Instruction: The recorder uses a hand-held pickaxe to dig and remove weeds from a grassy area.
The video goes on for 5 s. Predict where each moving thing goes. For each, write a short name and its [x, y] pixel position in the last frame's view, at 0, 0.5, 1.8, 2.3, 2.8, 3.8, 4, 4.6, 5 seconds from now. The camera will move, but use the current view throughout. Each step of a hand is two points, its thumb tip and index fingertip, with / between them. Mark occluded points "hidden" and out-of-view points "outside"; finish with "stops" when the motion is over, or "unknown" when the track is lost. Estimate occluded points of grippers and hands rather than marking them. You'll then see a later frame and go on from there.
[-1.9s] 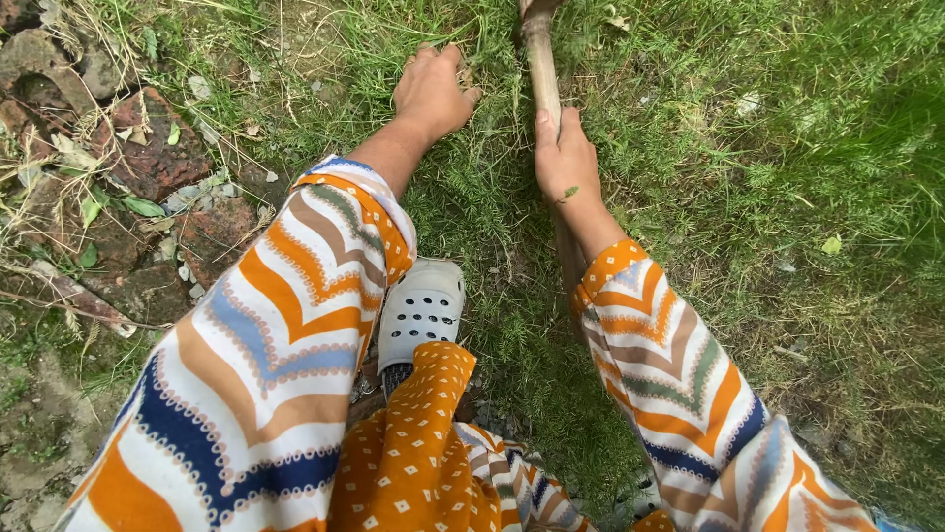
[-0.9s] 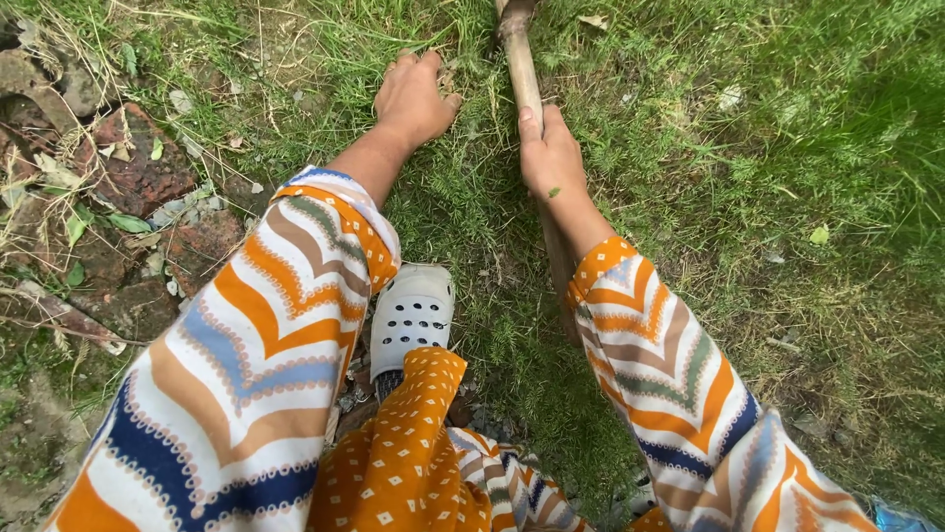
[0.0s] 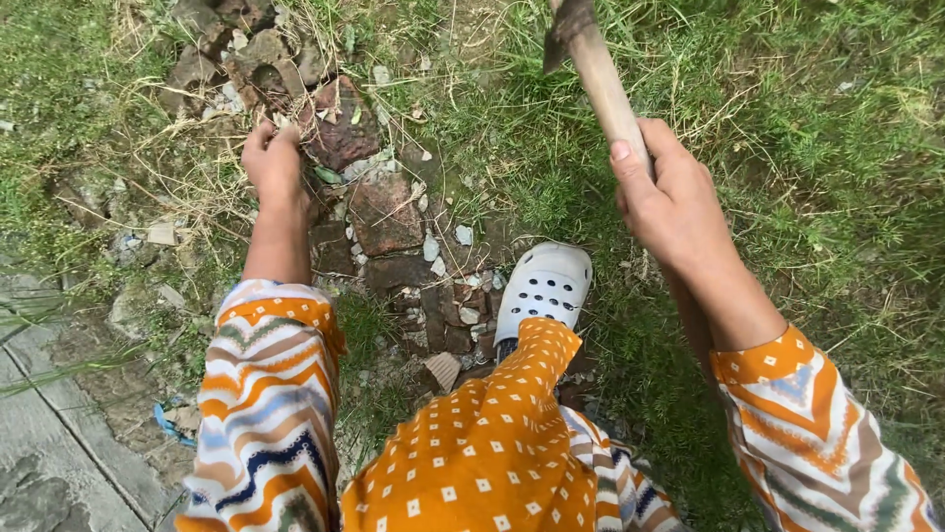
small pickaxe with wooden handle: [605, 92] [881, 201] [899, 346] [861, 339] [860, 322] [889, 327] [912, 322] [944, 351] outside
left hand: [295, 126]/[287, 115] [607, 122]/[619, 120] [733, 410]/[762, 388] [818, 449]/[817, 402] [787, 424]/[842, 391] [827, 402]/[811, 371] [840, 398]/[821, 348] [858, 370]/[857, 326] [877, 367]/[874, 363]
right hand: [616, 146]/[613, 152] [825, 220]/[846, 216] [902, 401]/[902, 405] [874, 391]/[882, 393] [878, 373]/[891, 361] [902, 375]/[919, 367] [923, 376]/[933, 369] outside outside

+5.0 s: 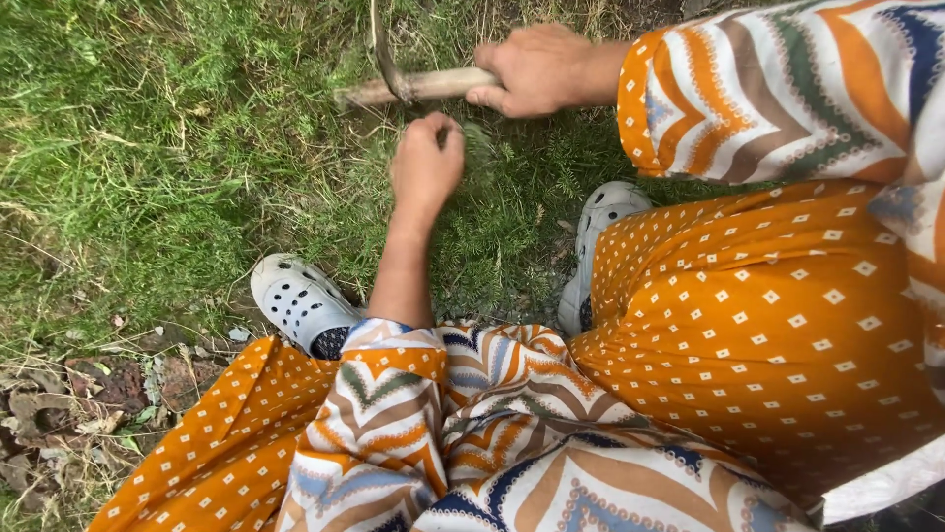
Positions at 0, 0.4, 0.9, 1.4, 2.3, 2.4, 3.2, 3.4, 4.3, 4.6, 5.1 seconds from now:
small pickaxe with wooden handle: [440, 84] [441, 85] [419, 65] [438, 92] [449, 86] [442, 74] [431, 92] [424, 89] [437, 100] [438, 107] [441, 99]
left hand: [453, 134]/[454, 132] [466, 150]/[458, 141] [358, 108]/[355, 116] [488, 202]/[486, 190] [438, 159]/[405, 120] [453, 168]/[410, 129] [450, 185]/[439, 135] [462, 188]/[441, 164] [463, 187]/[440, 145] [461, 190]/[441, 151] [449, 183]/[442, 159]
right hand: [477, 102]/[498, 81] [474, 99]/[494, 81] [455, 91]/[483, 87] [464, 99]/[496, 85] [487, 107]/[500, 96] [482, 98]/[497, 87] [488, 115]/[488, 100] [479, 111]/[485, 94] [494, 117]/[494, 98] [497, 123]/[496, 106] [502, 122]/[494, 99]

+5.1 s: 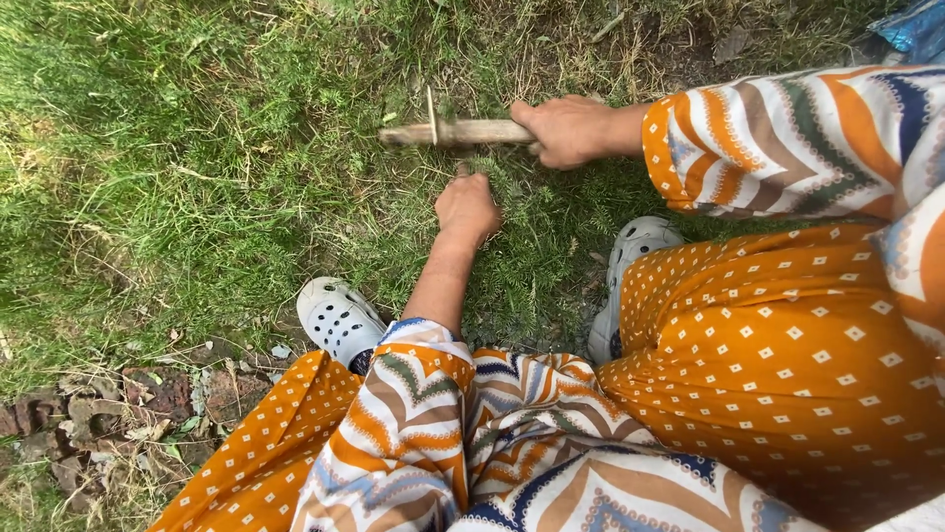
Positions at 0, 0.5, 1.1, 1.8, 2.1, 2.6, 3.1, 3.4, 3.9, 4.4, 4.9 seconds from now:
small pickaxe with wooden handle: [481, 132] [477, 135] [478, 130] [484, 130] [463, 158] [401, 225] [273, 320] [411, 173] [551, 158] [532, 144] [513, 166]
small green leafy weed: hidden hidden hidden [461, 177] [399, 144] [22, 374] hidden hidden hidden hidden hidden
left hand: [486, 209]/[481, 186] [494, 215]/[479, 188] [484, 211]/[474, 193] [460, 189]/[458, 181] [386, 152]/[382, 151] [15, 366]/[7, 366] [104, 409]/[101, 410] [279, 346]/[274, 335] [519, 272]/[503, 254] [508, 227]/[491, 206] [507, 229]/[492, 213]
right hand: [538, 152]/[531, 131] [531, 150]/[528, 138] [532, 151]/[525, 136] [537, 159]/[534, 134] [517, 182]/[515, 163] [440, 269]/[453, 244] [309, 335]/[333, 317] [437, 194]/[467, 193] [577, 184]/[591, 187] [558, 177]/[567, 160] [541, 193]/[538, 180]

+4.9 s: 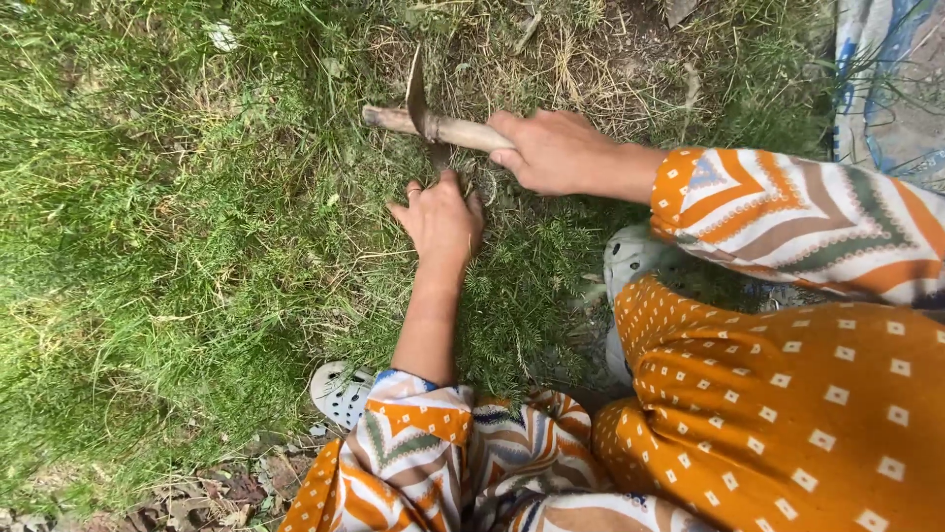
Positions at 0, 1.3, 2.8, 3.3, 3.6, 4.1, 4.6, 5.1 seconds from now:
small pickaxe with wooden handle: [464, 133] [457, 143] [444, 135] [464, 136] [462, 139] [446, 128] [454, 142] [457, 139]
left hand: [471, 198]/[453, 183] [446, 202]/[442, 206] [455, 198]/[446, 209] [454, 193]/[444, 210] [454, 197]/[444, 204] [459, 191]/[446, 203] stops
right hand: [496, 159]/[492, 145] [493, 167]/[469, 125] [491, 167]/[465, 127] [502, 160]/[478, 120] [500, 164]/[477, 122] [490, 162]/[463, 110] [498, 171]/[465, 131] [492, 168]/[474, 122]

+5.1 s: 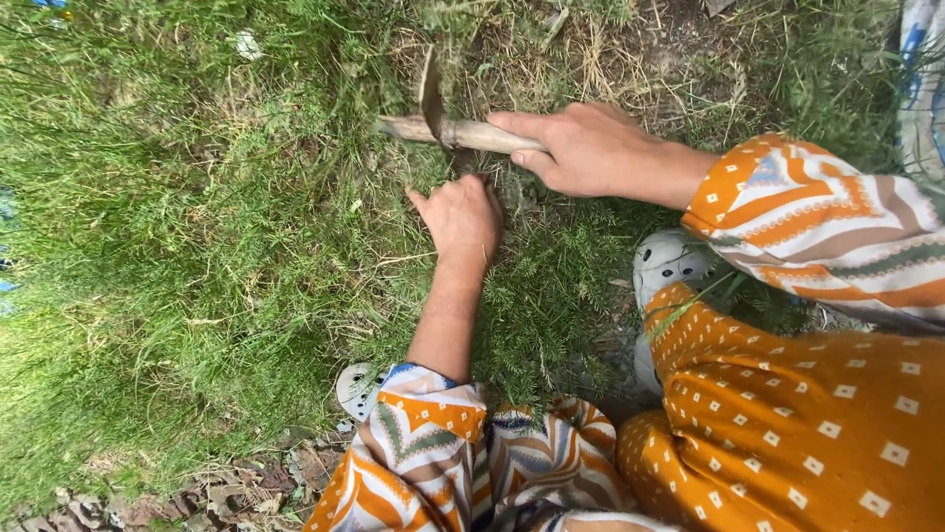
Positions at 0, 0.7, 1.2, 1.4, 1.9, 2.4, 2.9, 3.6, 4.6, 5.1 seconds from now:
small pickaxe with wooden handle: [477, 134] [479, 152] [467, 152] [472, 161] [468, 147] [398, 156] [324, 264] [327, 200] [558, 120] [573, 109]
thin weed stem: hidden hidden hidden hidden hidden [353, 212] [149, 429] hidden hidden hidden
left hand: [486, 184]/[470, 200] [489, 195]/[473, 208] [484, 198]/[470, 208] [484, 200]/[469, 215] [478, 200]/[467, 206] [346, 240]/[345, 239] [147, 428]/[150, 433] [138, 393]/[142, 379] [516, 173]/[499, 147] [543, 170]/[528, 158]
right hand: [514, 160]/[493, 116] [520, 177]/[500, 137] [509, 178]/[481, 137] [515, 183]/[490, 148] [507, 175]/[480, 127] [447, 192]/[410, 154] [379, 268]/[331, 234] [362, 194]/[354, 158] [581, 141]/[576, 101] [615, 142]/[600, 96]

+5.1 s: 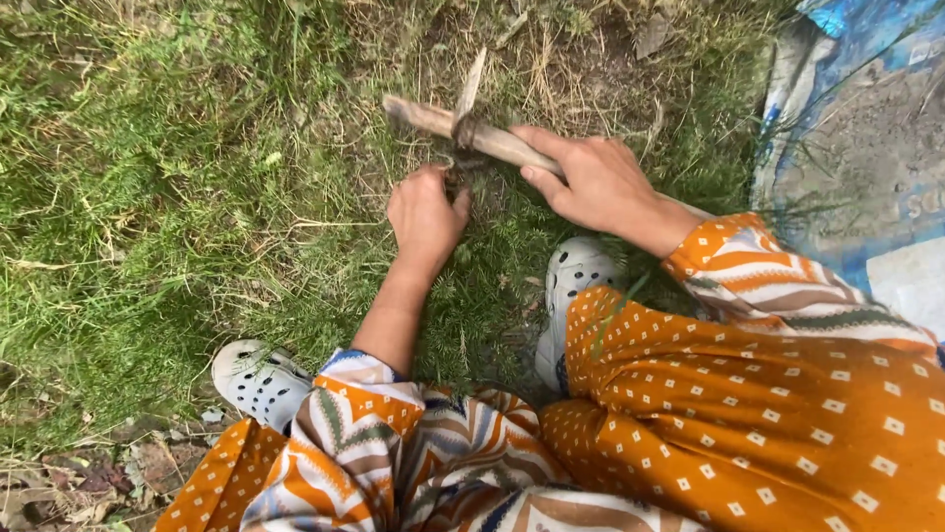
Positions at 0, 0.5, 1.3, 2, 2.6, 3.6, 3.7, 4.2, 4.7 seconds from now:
small pickaxe with wooden handle: [496, 143] [502, 147] [502, 133] [493, 138] [479, 117] [469, 123] [474, 131] [389, 160] [147, 322]
curved pale root piece: [455, 170] [458, 172] [453, 171] [454, 175] [446, 173] [428, 175] [427, 181] [142, 293] outside
left hand: [458, 193]/[445, 179] [472, 204]/[454, 176] [451, 190]/[447, 183] [461, 206]/[448, 179] [461, 209]/[446, 181] [431, 188]/[428, 184] [420, 187]/[419, 177] [139, 294]/[156, 284] outside
right hand: [530, 182]/[520, 137] [526, 173]/[515, 129] [536, 179]/[523, 135] [524, 173]/[509, 129] [516, 163]/[499, 111] [509, 167]/[489, 121] [506, 162]/[486, 109] [439, 196]/[407, 150] [181, 337]/[172, 304]

